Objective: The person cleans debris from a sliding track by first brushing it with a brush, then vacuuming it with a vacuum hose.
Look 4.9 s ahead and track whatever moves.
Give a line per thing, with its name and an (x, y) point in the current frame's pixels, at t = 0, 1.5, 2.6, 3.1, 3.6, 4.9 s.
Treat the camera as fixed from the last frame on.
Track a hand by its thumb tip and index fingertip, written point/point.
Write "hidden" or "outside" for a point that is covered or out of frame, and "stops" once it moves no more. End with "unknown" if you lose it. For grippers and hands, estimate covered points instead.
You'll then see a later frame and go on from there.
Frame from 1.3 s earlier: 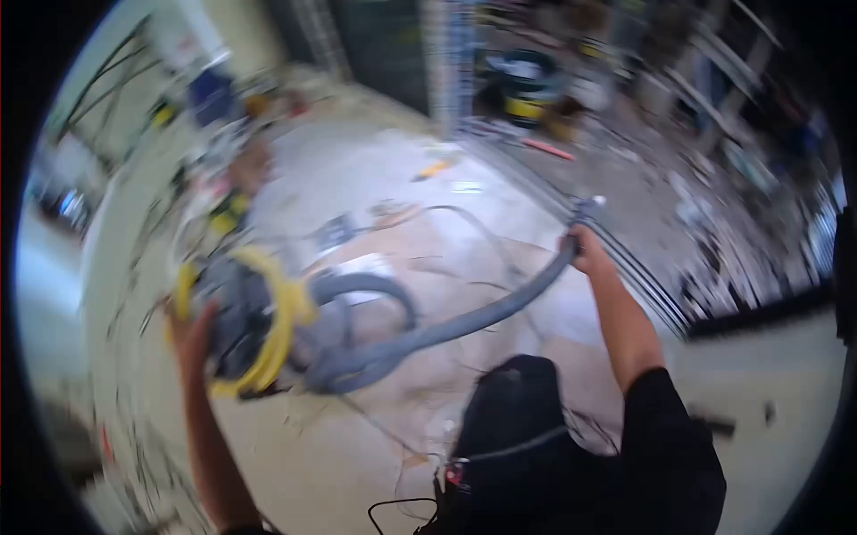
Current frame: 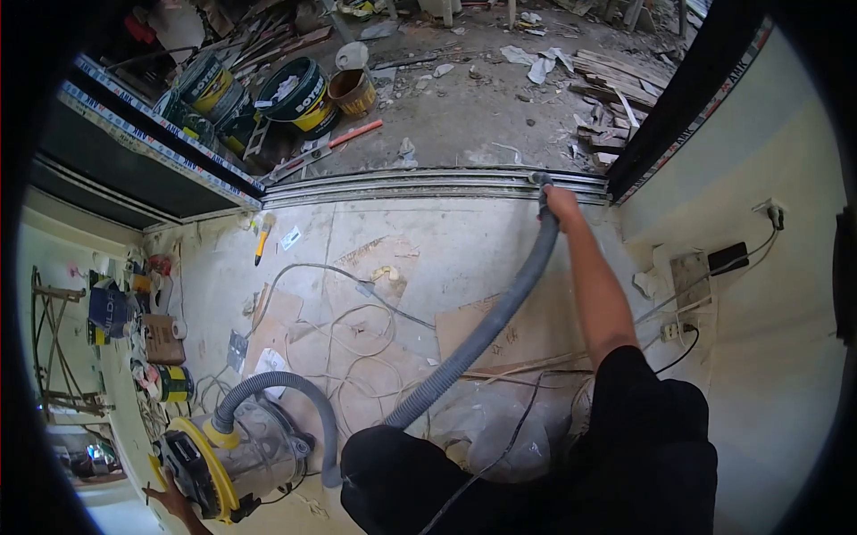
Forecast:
grey vacuum hose with nozzle: (493, 324) (490, 316) (498, 308) (495, 295) (475, 291) (484, 289)
left hand: (164, 470)/(142, 486) (162, 468)/(142, 484) (163, 476)/(149, 483) (151, 483)/(151, 464) (141, 496)/(142, 461) (161, 467)/(140, 469)
right hand: (545, 183)/(544, 193) (528, 193)/(545, 187) (571, 196)/(593, 198) (583, 195)/(604, 202) (483, 197)/(505, 183) (509, 185)/(516, 190)

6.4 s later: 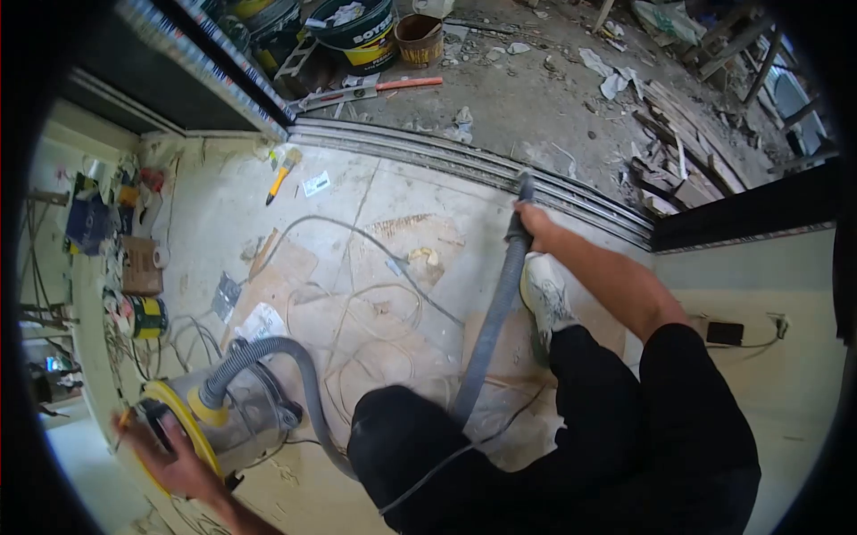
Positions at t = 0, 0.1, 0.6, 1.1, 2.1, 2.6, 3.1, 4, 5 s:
grey vacuum hose with nozzle: (501, 301) (480, 286) (487, 205) (527, 234) (525, 242) (517, 251) (510, 254) (516, 257) (478, 250)
cigarette: (123, 425) (173, 311) (421, 197) (445, 239) (451, 253) (446, 263) (444, 268) (451, 276) (419, 269)
left hand: (159, 418)/(117, 414) (240, 321)/(176, 286) (505, 198)/(459, 161) (526, 233)/(481, 210) (525, 246)/(483, 224) (516, 252)/(472, 233) (516, 257)/(471, 239) (522, 259)/(479, 241) (484, 246)/(436, 242)
right hand: (510, 201)/(511, 214) (490, 203)/(488, 215) (500, 185)/(493, 206) (559, 194)/(547, 208) (611, 201)/(619, 208) (640, 244)/(645, 248) (652, 186)/(647, 191) (632, 191)/(624, 200) (546, 191)/(550, 192)

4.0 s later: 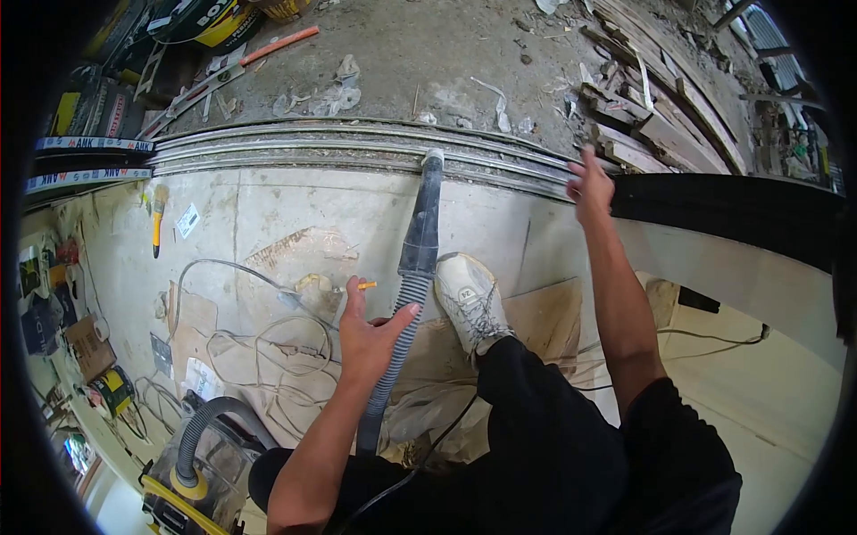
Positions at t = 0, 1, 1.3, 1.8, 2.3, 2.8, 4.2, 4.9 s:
grey vacuum hose with nozzle: (410, 297) (359, 294) (362, 290) (367, 286) (393, 296) (425, 288) (448, 291) (446, 286)
yellow-handled paintbrush: (158, 222) (158, 222) (158, 222) (158, 222) (158, 222) (158, 222) (292, 137) (329, 138)
cigarette: (358, 288) (317, 291) (319, 291) (348, 274) (384, 470) (501, 493) stops
left hand: (416, 308)/(360, 277) (361, 299)/(310, 287) (365, 297)/(314, 286) (371, 297)/(311, 286) unknown
right hand: (585, 150)/(574, 159) (456, 165)/(465, 161) (404, 188)/(416, 159) (352, 222)/(352, 231) (359, 231)/(373, 232) (402, 227)/(411, 228) (431, 213)/(438, 213) (402, 190)/(409, 203)

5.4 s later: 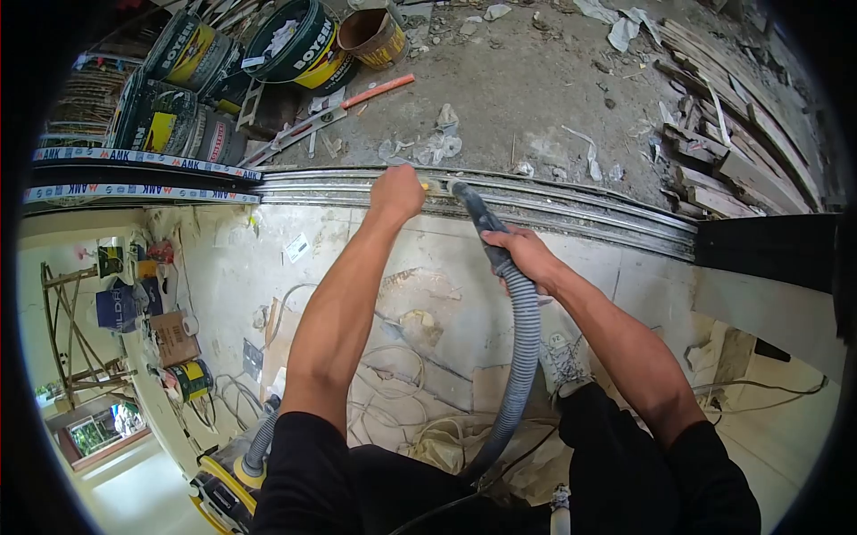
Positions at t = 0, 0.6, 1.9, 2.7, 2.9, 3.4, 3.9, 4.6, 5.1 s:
grey vacuum hose with nozzle: (526, 328) (546, 340) (562, 345) (569, 340) (573, 344) (561, 328) (577, 340) (585, 350) (575, 352)
yellow-handled paintbrush: (427, 186) (427, 188) (395, 197) (514, 214) (433, 198) (437, 192) (528, 181) (461, 180) (453, 242)
left hand: (415, 185)/(406, 189) (416, 190)/(410, 188) (381, 190)/(376, 185) (498, 214)/(491, 215) (421, 193)/(407, 197) (432, 190)/(424, 192) (499, 184)/(492, 186) (453, 186)/(447, 194) (442, 260)/(439, 245)
right hand: (490, 235)/(494, 246) (531, 250)/(534, 264) (530, 262)/(535, 274) (549, 255)/(550, 266) (552, 262)/(554, 273) (531, 238)/(537, 250) (567, 257)/(567, 268) (578, 267)/(577, 278) (559, 263)/(560, 274)

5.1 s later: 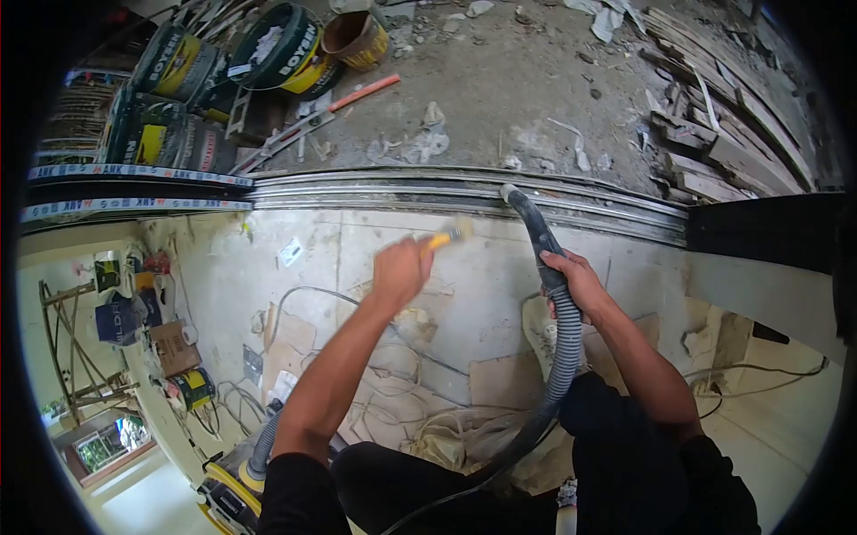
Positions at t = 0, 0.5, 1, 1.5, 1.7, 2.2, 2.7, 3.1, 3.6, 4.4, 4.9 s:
grey vacuum hose with nozzle: (568, 341) (539, 327) (516, 331) (448, 332) (412, 320) (394, 317) (343, 289) (362, 301) (370, 286) (363, 291) (357, 287)
yellow-handled paintbrush: (443, 238) (426, 280) (426, 280) (426, 280) (426, 280) (426, 280) (418, 289) (452, 243) (480, 169) (542, 181) (519, 181)
cigarette: (568, 508) (561, 506) (488, 440) (391, 286) (361, 285) (363, 313) (294, 280) (317, 271) (321, 254) (327, 247) (328, 246)
left hand: (431, 257)/(428, 242) outside/(556, 531) (307, 503)/(453, 445) (433, 317)/(368, 292) (414, 307)/(349, 285) (400, 316)/(349, 316) (331, 278)/(288, 279) (356, 287)/(307, 270) (372, 266)/(325, 253) (368, 263)/(321, 244) (362, 254)/(324, 243)
right hand: (547, 254)/(549, 265) (506, 241)/(510, 251) (465, 256)/(471, 264) (429, 253)/(431, 271) (400, 256)/(392, 272) (390, 251)/(384, 266) (404, 275)/(409, 259) (471, 250)/(466, 244) (471, 173)/(481, 174) (532, 184)/(536, 185) (512, 184)/(514, 183)

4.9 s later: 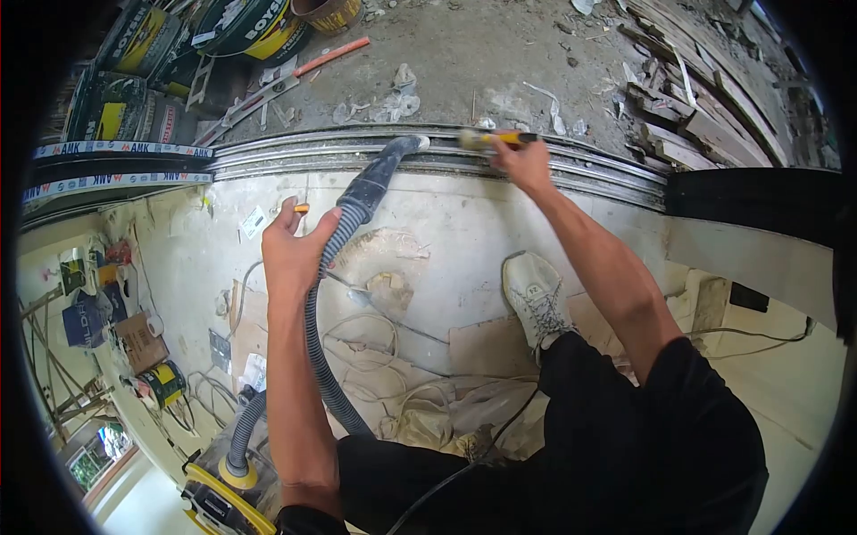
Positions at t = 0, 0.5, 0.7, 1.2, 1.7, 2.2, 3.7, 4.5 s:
grey vacuum hose with nozzle: (329, 249) (307, 249) (322, 265) (303, 258) (361, 253) (361, 255) (344, 255) (365, 256)
yellow-handled paintbrush: (497, 139) (444, 133) (512, 143) (456, 137) (490, 155) (633, 177) (600, 161) (565, 152)
cigarette: (295, 209) (270, 217) (290, 216) (270, 227) (326, 212) (325, 210) (309, 217) (337, 207)
left hand: (336, 210)/(292, 202) (311, 209)/(266, 211) (331, 214)/(286, 211) (302, 221)/(265, 225) (371, 217)/(324, 201) (369, 218)/(321, 202) (348, 221)/(306, 210) (381, 216)/(336, 199)
right hand: (493, 140)/(494, 140) (440, 133)/(444, 144) (505, 142)/(510, 143) (452, 137)/(456, 139) (486, 157)/(492, 147) (631, 170)/(636, 174) (590, 158)/(591, 158) (558, 150)/(562, 148)

